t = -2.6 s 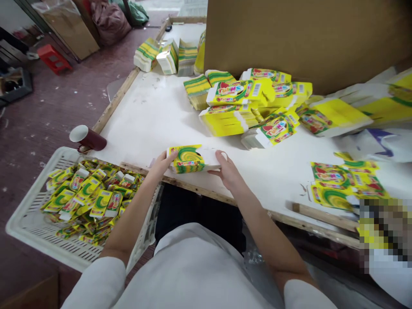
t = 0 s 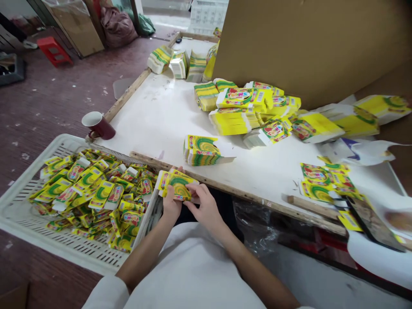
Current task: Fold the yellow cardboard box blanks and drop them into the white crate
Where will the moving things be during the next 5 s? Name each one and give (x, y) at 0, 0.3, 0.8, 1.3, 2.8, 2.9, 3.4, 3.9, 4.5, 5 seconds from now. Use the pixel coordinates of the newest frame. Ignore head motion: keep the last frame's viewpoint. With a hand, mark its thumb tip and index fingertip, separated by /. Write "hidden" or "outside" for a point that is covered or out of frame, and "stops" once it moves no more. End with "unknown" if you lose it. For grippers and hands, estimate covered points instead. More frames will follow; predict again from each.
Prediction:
yellow cardboard box blank: (176, 185) (176, 183) (214, 143) (263, 139) (225, 149) (208, 161) (195, 164) (185, 168) (200, 172) (207, 181)
yellow cardboard box blank: hidden hidden (195, 161) (200, 136) (205, 144) stops
left hand: (170, 184)/(180, 174) (165, 175)/(178, 168) (175, 150)/(183, 140) (198, 123)/(180, 115) (217, 168)/(202, 140) (211, 164)/(207, 146) (188, 157)/(199, 153) (180, 159)/(187, 160) (195, 164)/(193, 167) (166, 168)/(170, 164)
right hand: (188, 200)/(185, 188) (187, 199)/(184, 188) (213, 165)/(228, 152) (249, 164)/(269, 154) (231, 169)/(241, 154) (217, 178)/(222, 163) (205, 181)/(208, 171) (197, 188)/(193, 172) (209, 177)/(205, 179) (221, 185)/(214, 180)

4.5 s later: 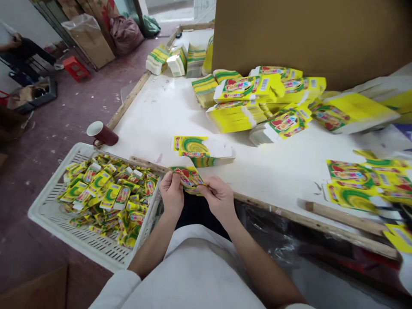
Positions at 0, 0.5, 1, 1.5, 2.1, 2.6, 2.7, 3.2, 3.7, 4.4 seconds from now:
yellow cardboard box blank: (187, 179) (198, 187) (169, 197) (159, 197) (175, 201) (202, 189) (202, 189) (202, 185) (202, 181) (192, 181)
left hand: (179, 171)/(180, 173) (155, 174)/(162, 169) (96, 178)/(89, 179) (133, 192)/(130, 191) (172, 222)/(168, 173) (206, 203)/(196, 171) (207, 202)/(200, 175) (201, 201)/(198, 179) (201, 195)/(196, 174) (194, 194)/(188, 172)
right hand: (198, 183)/(194, 185) (213, 191)/(204, 186) (185, 199)/(175, 194) (176, 199)/(165, 193) (194, 200)/(180, 203) (211, 184)/(202, 168) (204, 183)/(195, 172) (205, 185)/(195, 166) (211, 182)/(216, 159) (203, 189)/(193, 181)

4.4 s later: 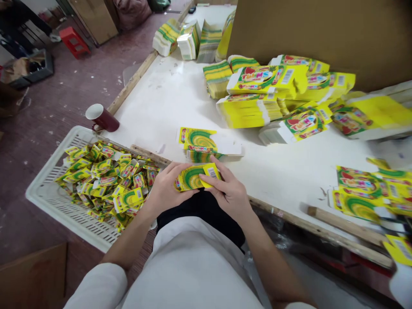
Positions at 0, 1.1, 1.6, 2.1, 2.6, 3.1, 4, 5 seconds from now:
yellow cardboard box blank: (197, 177) (185, 174) (183, 174) hidden hidden hidden hidden hidden
yellow cardboard box blank: (204, 140) (204, 140) (204, 140) (201, 139) (169, 171) (183, 166) (198, 187) (198, 175)
left hand: (197, 189)/(194, 166) (178, 172)/(167, 162) (176, 174)/(168, 164) unknown
right hand: (208, 185)/(198, 177) (198, 186)/(189, 179) (193, 182)/(198, 158) (206, 157)/(215, 136) (191, 181)/(188, 168) (189, 181)/(190, 171) (207, 177)/(200, 157) (208, 187)/(203, 171)

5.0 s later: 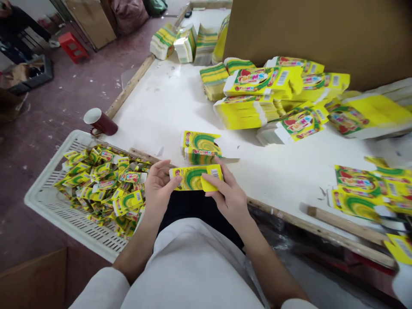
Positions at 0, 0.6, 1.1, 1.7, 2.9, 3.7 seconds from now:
yellow cardboard box blank: hidden hidden hidden hidden (200, 142) (177, 170)
left hand: (182, 176)/(168, 162) (181, 172)/(171, 162) (180, 173)/(172, 163) (182, 171)/(174, 164) (172, 172)/(158, 154) (153, 174)/(179, 161)
right hand: (206, 190)/(201, 173) (202, 189)/(195, 178) (193, 195)/(192, 174) (199, 188)/(194, 180) (212, 157)/(213, 141) (187, 186)/(185, 171)

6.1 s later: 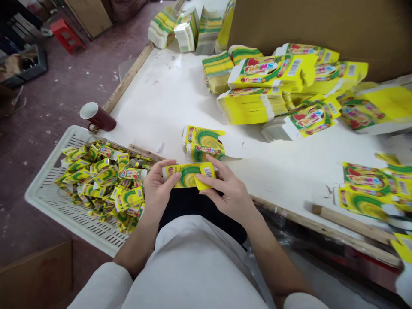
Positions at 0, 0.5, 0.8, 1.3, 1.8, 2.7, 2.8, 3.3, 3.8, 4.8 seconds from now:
yellow cardboard box blank: (189, 175) (193, 177) (137, 168) hidden hidden hidden hidden hidden hidden hidden
yellow cardboard box blank: hidden hidden (207, 137) (177, 172) (173, 175) (207, 184) (209, 192) (203, 182) (196, 176) (193, 176)
left hand: (183, 172)/(175, 163) (185, 175)/(179, 167) (141, 169)/(135, 158) (183, 176)/(179, 151) (159, 180)/(183, 162) (206, 199)/(201, 166) (208, 202)/(209, 175) (206, 188)/(192, 160) (189, 174)/(176, 162) (186, 173)/(177, 162)
right hand: (204, 187)/(195, 177) (199, 187)/(201, 166) (207, 167)/(216, 141) (199, 178)/(199, 164) (186, 195)/(188, 180) (214, 191)/(220, 158) (210, 185)/(199, 164) (213, 186)/(206, 168) (214, 190)/(204, 177) (208, 187)/(199, 179)

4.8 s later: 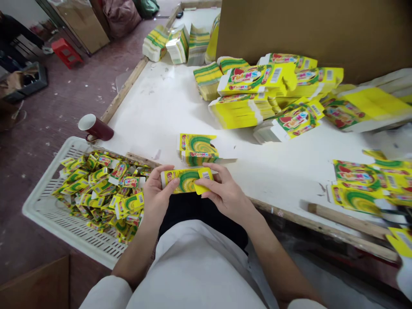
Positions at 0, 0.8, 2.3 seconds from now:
right hand: (202, 191)/(193, 184) (210, 158)/(211, 142) (208, 157)/(204, 145)

